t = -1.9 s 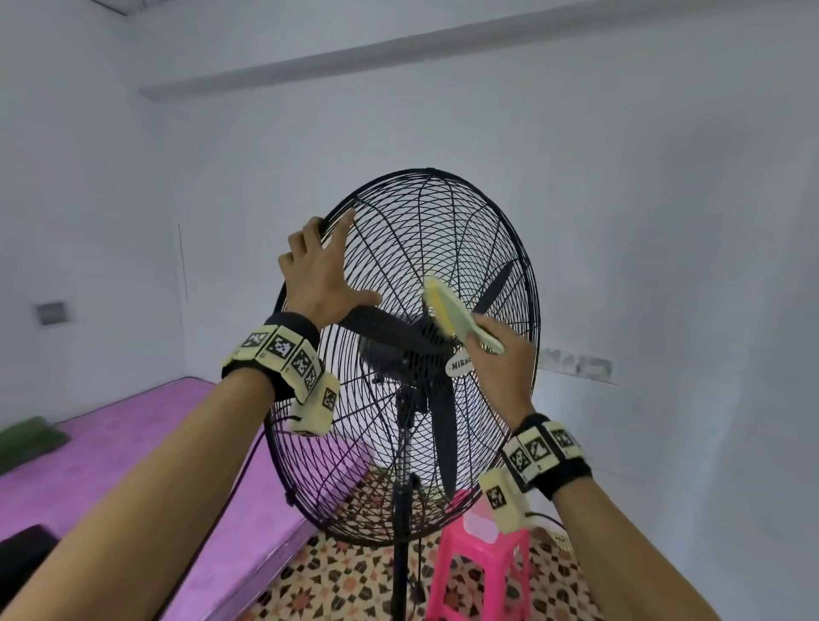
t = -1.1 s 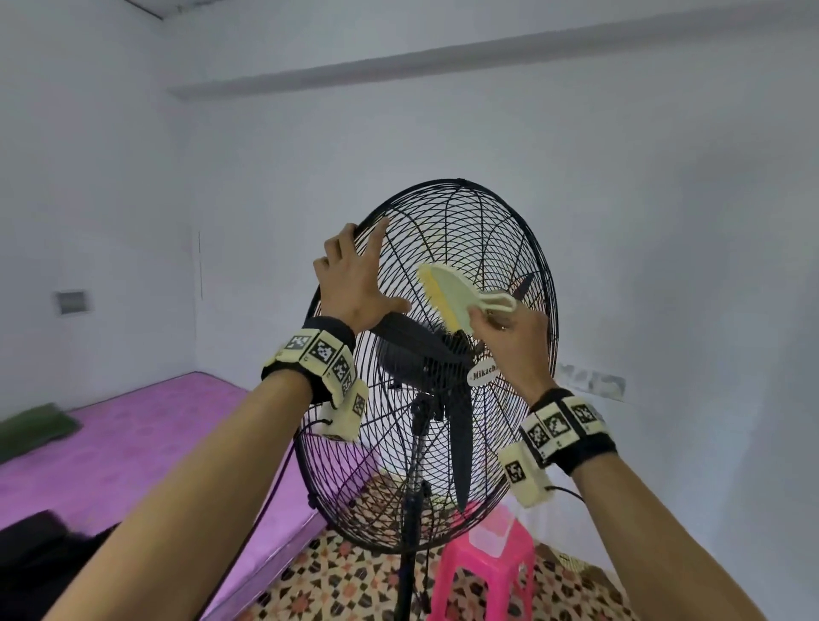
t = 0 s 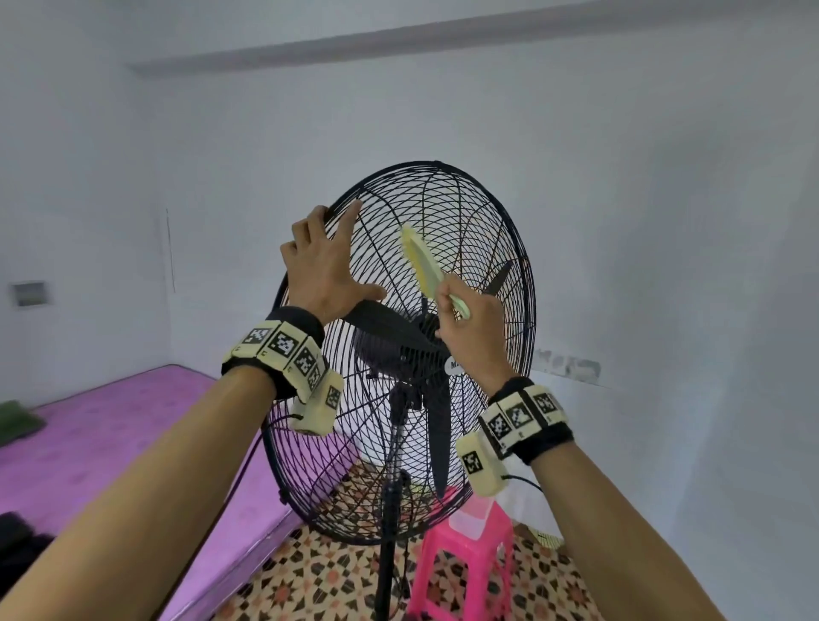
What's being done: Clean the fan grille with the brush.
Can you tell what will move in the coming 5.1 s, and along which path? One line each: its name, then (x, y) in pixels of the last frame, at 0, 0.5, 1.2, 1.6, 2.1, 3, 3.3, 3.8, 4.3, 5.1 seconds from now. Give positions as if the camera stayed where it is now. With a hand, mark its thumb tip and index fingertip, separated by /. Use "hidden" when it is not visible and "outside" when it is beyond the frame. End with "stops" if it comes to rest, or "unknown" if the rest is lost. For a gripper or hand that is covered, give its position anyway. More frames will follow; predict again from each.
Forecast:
pale green brush with yellow bristles: (425, 265) (405, 212) (395, 216) (361, 166) (367, 178) (366, 165) (336, 225) (343, 189) (351, 237) (404, 236)
black pedestal fan with wire grille: (407, 351) (404, 353) (398, 353) (393, 354) (395, 352) (393, 356) (390, 356) (395, 357) (401, 358) (405, 356)
left hand: (385, 293)/(350, 204) (385, 293)/(352, 202) (383, 292)/(348, 202) (384, 292)/(347, 202) (384, 292)/(348, 203) (359, 330)/(297, 276) stops
right hand: (437, 296)/(436, 304) (418, 234)/(414, 232) (414, 233)/(414, 236) (358, 135)/(352, 118) (358, 126)/(367, 122) (360, 132)/(364, 146) (333, 179)/(322, 198) (362, 225)/(351, 234) (366, 290)/(336, 273) (422, 247)/(425, 221)

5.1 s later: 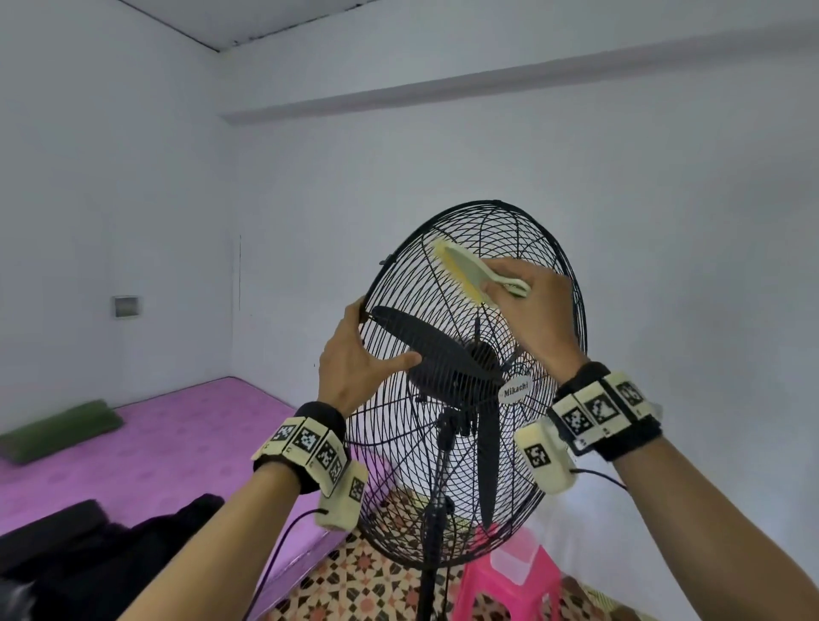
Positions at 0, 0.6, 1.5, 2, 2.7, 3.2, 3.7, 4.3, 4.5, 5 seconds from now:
pale green brush with yellow bristles: (468, 270) (476, 256) (470, 289) (462, 347) (482, 317) (478, 356) (484, 366) (501, 356) (507, 367) (505, 368)
right hand: (485, 280)/(488, 257) (491, 270)/(487, 252) (484, 317)/(485, 296) (488, 368)/(483, 344) (490, 346)/(496, 328) (497, 386)/(501, 364) (509, 384)/(506, 360) (515, 390)/(513, 361) (526, 391)/(527, 368) (516, 395)/(516, 375)

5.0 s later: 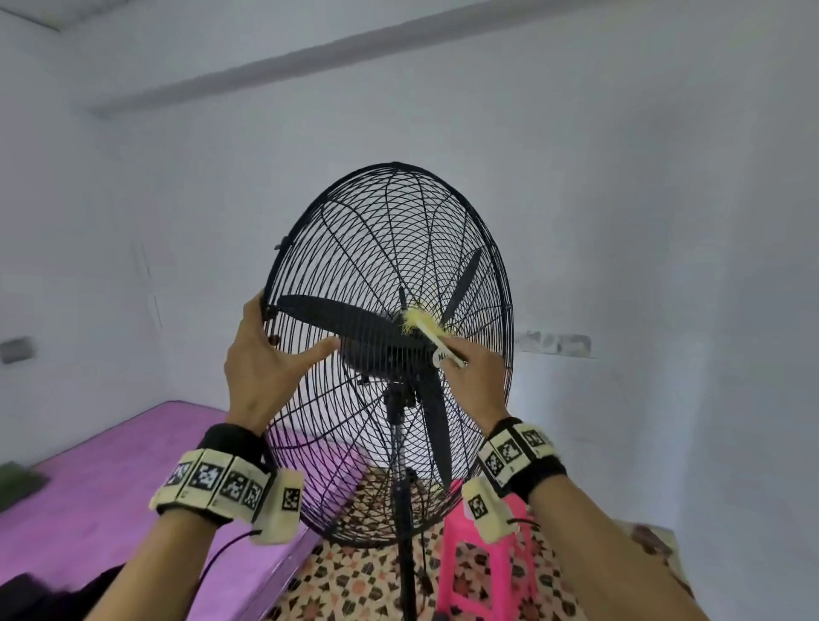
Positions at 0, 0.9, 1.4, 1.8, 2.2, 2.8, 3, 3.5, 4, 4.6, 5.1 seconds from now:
pale green brush with yellow bristles: (429, 332) (439, 349) (438, 341) (408, 323) (243, 287) (262, 308) (253, 323) (276, 305) (276, 289) (323, 319) (343, 319)
left hand: (337, 338)/(273, 293) (333, 335)/(268, 294) (335, 335)/(271, 294) (334, 335)/(271, 292) (331, 338)/(265, 312) (332, 338)/(273, 318) (309, 337)/(284, 326) (333, 339)/(274, 319) (337, 336)/(273, 313) (330, 338)/(266, 312) (331, 339)/(269, 316)
right hand: (444, 355)/(441, 335) (455, 354)/(452, 350) (453, 364)/(448, 343) (421, 310)/(428, 296) (258, 286)/(254, 273) (233, 257)/(276, 272) (259, 288)/(267, 292) (288, 266)/(274, 288) (294, 249)/(281, 271) (360, 304)/(373, 314) (379, 296)/(357, 313)

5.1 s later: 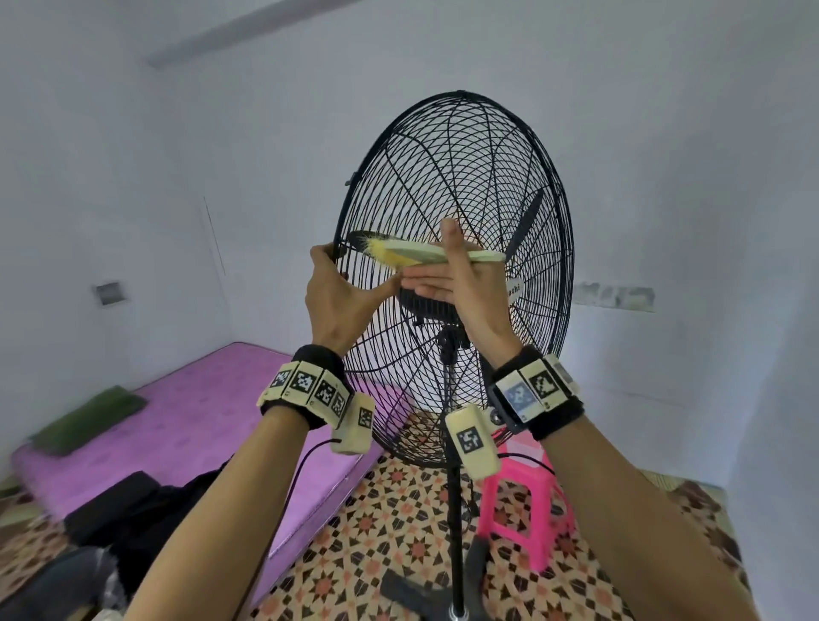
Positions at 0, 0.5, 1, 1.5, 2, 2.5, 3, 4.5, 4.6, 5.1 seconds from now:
pale green brush with yellow bristles: (416, 252) (467, 265) (475, 271) (506, 287) (512, 296) (504, 280) (522, 291) (367, 278) (365, 324) (370, 268)
black pedestal fan with wire grille: (450, 292) (452, 287) (450, 286) (455, 286) (455, 284) (455, 284) (456, 285) (440, 279) (440, 281) (450, 279)
left hand: (400, 275)/(342, 252) (403, 273)/(343, 251) (402, 273)/(341, 249) (404, 273)/(342, 250) (404, 273)/(342, 249) (403, 273)/(342, 250) (405, 273)/(344, 250) (334, 303)/(342, 271) (335, 297)/(340, 269) (350, 306)/(354, 279)
right hand: (452, 229)/(428, 247) (493, 252)/(473, 263) (501, 262)/(484, 268) (528, 279)/(512, 285) (524, 287)/(509, 293) (527, 275)/(510, 279) (535, 282)/(519, 286) (361, 297)/(361, 307) (361, 327)/(372, 350) (356, 296)/(356, 312)

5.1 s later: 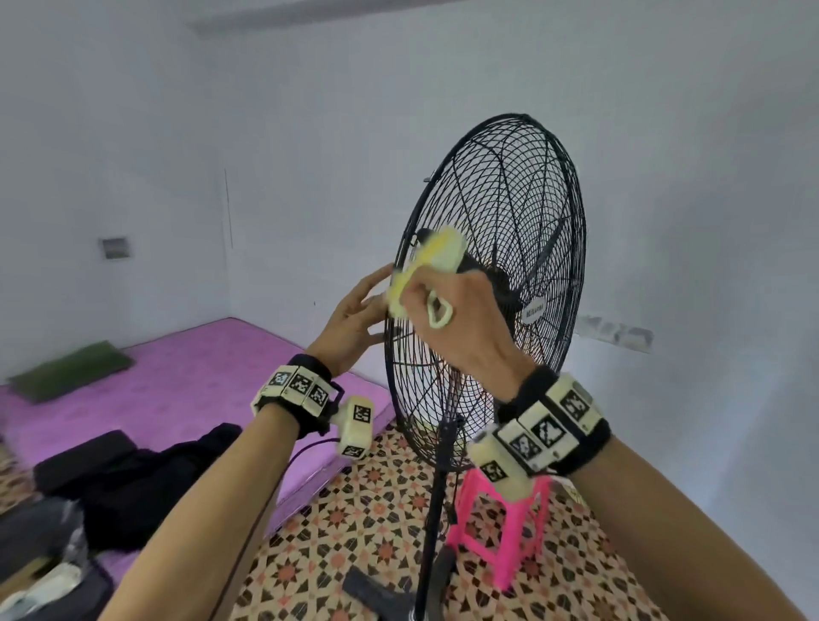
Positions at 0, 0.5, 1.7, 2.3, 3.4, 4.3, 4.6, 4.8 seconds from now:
pale green brush with yellow bristles: (429, 265) (460, 249) (439, 300) (454, 291) (478, 281) (478, 333) (491, 317) (505, 302)
left hand: (390, 298)/(396, 273) (391, 295)/(396, 273) (389, 261)/(379, 271) (376, 262)/(385, 268) (374, 263)/(385, 268) (371, 264)/(380, 267) (381, 265)/(387, 272) (374, 266)/(383, 268)
right hand: (411, 289)/(407, 303) (455, 266)/(443, 269) (458, 292)/(439, 306) (476, 287)/(457, 298) (504, 276)/(487, 285) (498, 322)/(485, 327) (513, 317)/(500, 319) (524, 306)/(514, 306)

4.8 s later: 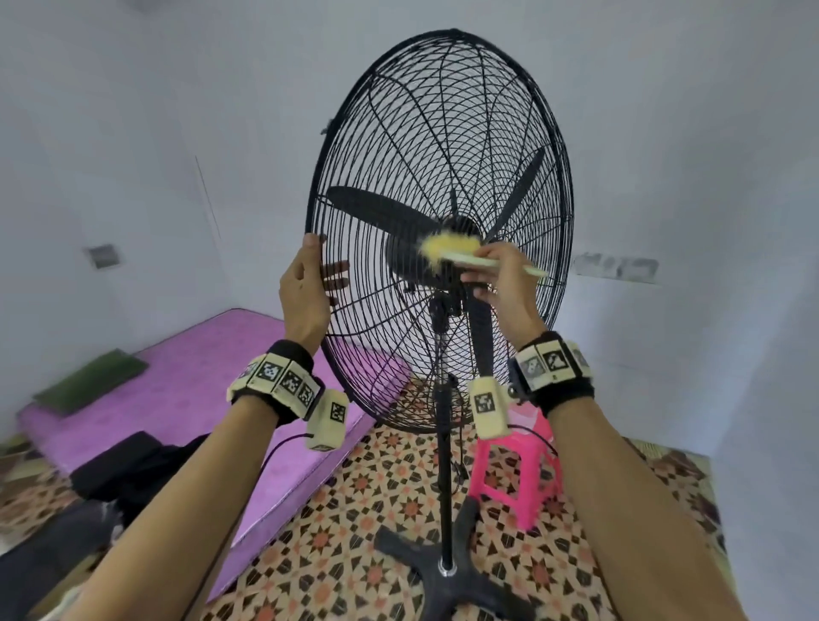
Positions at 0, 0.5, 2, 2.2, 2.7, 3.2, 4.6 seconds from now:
pale green brush with yellow bristles: (463, 253) (468, 270) (509, 258) (538, 240) (502, 272) (470, 295) (395, 333)
black pedestal fan with wire grille: (440, 238) (443, 241) (449, 243) (441, 242) (433, 242) (427, 244) (424, 248)
left hand: (304, 235)/(324, 236) (311, 232)/(325, 238) (314, 231)/(330, 237) (306, 234)/(322, 238) (308, 234)/(327, 234) (310, 235)/(331, 236) (351, 276)/(375, 281)
right hand: (485, 255)/(473, 256) (489, 268)/(475, 273) (526, 251)/(514, 257) (556, 240)/(541, 238) (509, 273)/(499, 274) (485, 290)/(477, 295) (412, 329)/(392, 348)

